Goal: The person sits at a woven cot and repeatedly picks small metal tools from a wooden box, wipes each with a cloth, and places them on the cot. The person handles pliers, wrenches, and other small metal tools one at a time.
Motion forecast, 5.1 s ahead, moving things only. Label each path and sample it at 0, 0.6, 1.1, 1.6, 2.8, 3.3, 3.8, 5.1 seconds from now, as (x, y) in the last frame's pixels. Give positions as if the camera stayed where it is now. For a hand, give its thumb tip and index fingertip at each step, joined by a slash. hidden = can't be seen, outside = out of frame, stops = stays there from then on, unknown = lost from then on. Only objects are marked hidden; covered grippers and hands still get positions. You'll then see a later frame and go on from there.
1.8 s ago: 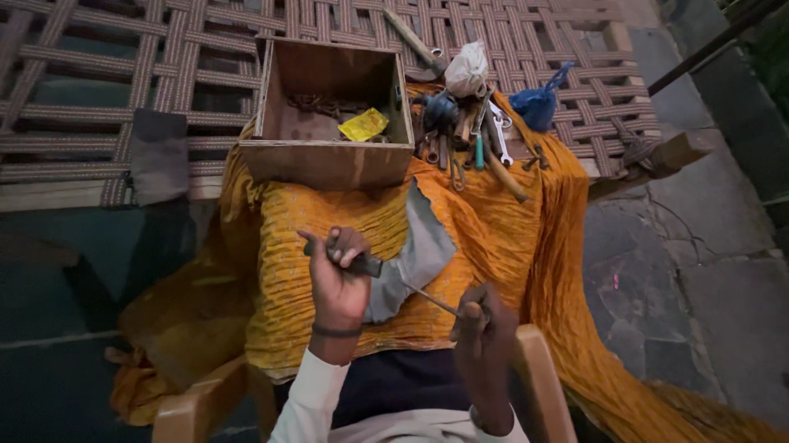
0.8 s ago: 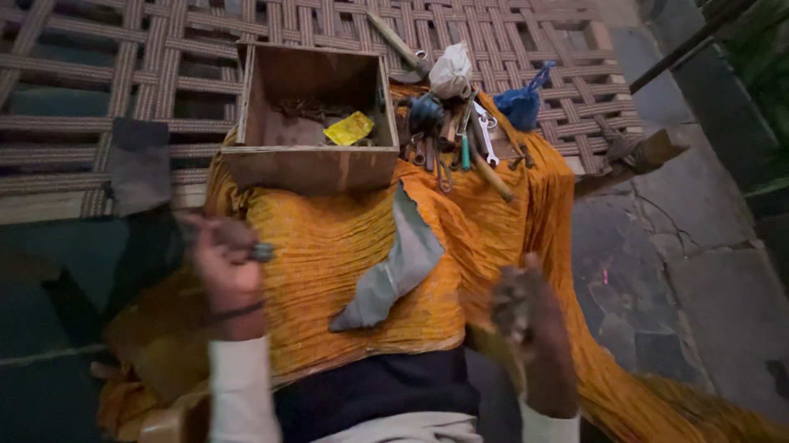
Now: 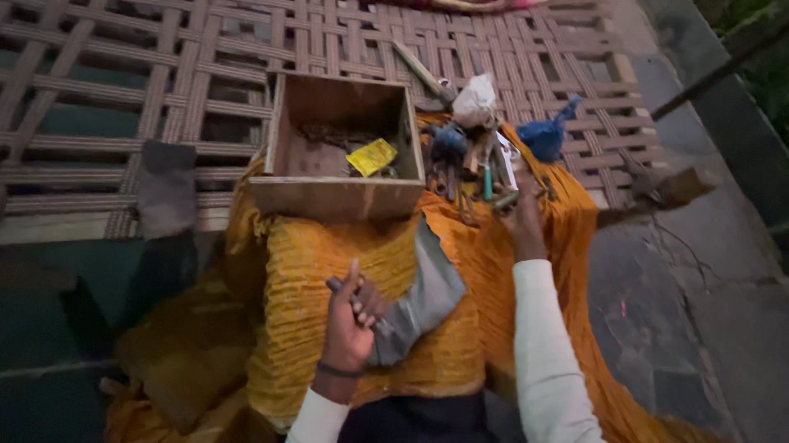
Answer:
grey wiping cloth: (428, 295) (428, 295) (420, 307) (439, 358) (424, 360) (425, 377) (433, 369) (426, 371)
dark cylindrical metal tool: (357, 305) (356, 299) (351, 296) (373, 362) (386, 285) (386, 284) (388, 287) (416, 288)
T-handled thin metal rod tool: (508, 199) (486, 149) (485, 180) stops
left hand: (348, 267)/(358, 285) (337, 269)/(355, 276) (319, 272)/(335, 278) (334, 329)/(358, 333) (355, 267)/(368, 275) (360, 260)/(367, 266) (377, 256)/(393, 257) (401, 253)/(431, 251)
right hand: (521, 177)/(511, 177) (485, 168)/(494, 147) (430, 264)/(439, 254) (454, 326)/(452, 324) (422, 319)/(425, 301) (430, 311)/(428, 309) (437, 306)/(434, 300) (438, 293)/(432, 287)

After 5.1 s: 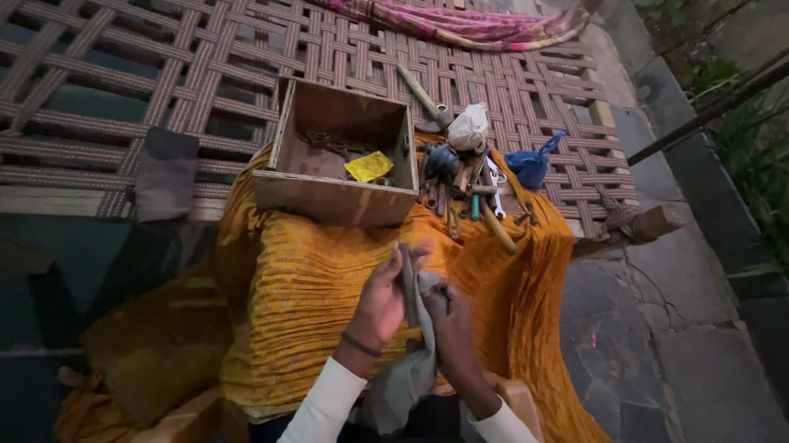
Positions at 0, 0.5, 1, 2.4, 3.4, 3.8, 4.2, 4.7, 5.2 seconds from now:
grey wiping cloth: (412, 363) (410, 362) (412, 367) (447, 246) (419, 266) (366, 335) (365, 325) (397, 332) (372, 291)
dark cylindrical metal tool: (408, 283) (413, 292) (400, 265) hidden hidden hidden hidden hidden hidden
T-handled thin metal rod tool: (482, 188) (482, 188) (482, 188) hidden (334, 221) (316, 259) (324, 249) (332, 268) (339, 286)
left hand: (397, 249)/(425, 250) (402, 255)/(417, 264) (382, 236)/(387, 238) (347, 238)/(350, 245) (342, 240)/(360, 241) (324, 242)/(323, 250) (334, 238)/(344, 254) (282, 206)/(287, 221) (332, 249)/(346, 251)
right hand: (427, 291)/(422, 285) (416, 291)/(403, 307) (409, 290)/(411, 300) (463, 165)/(483, 166) (369, 259)/(372, 240) (367, 253)/(373, 246) (351, 271)/(343, 247) (400, 299)/(402, 295) (403, 229)/(376, 234)

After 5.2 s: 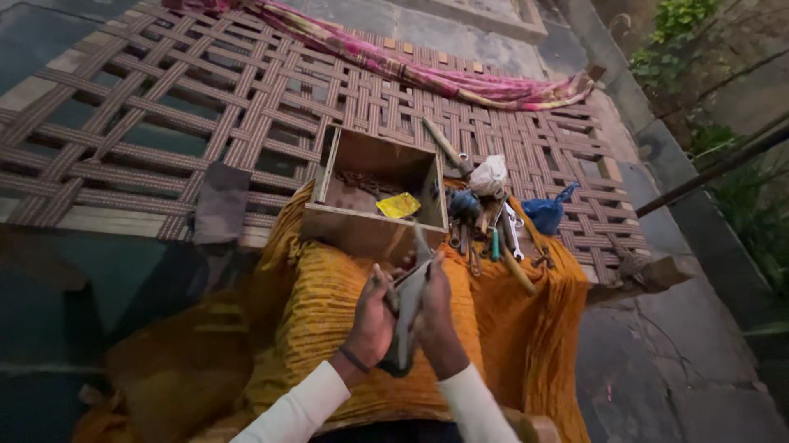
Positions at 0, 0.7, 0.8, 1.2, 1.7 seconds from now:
T-handled thin metal rod tool: (392, 299) (399, 305) (390, 307) (401, 281) (410, 284)
left hand: (377, 270)/(389, 274) (384, 280)/(396, 293) (379, 277)/(394, 291) (386, 277)/(403, 280) (392, 272)/(405, 273)
right hand: (438, 259)/(412, 261) (449, 259)/(430, 260) (445, 261)/(428, 262) (422, 280)/(407, 274) (428, 275)/(417, 265)

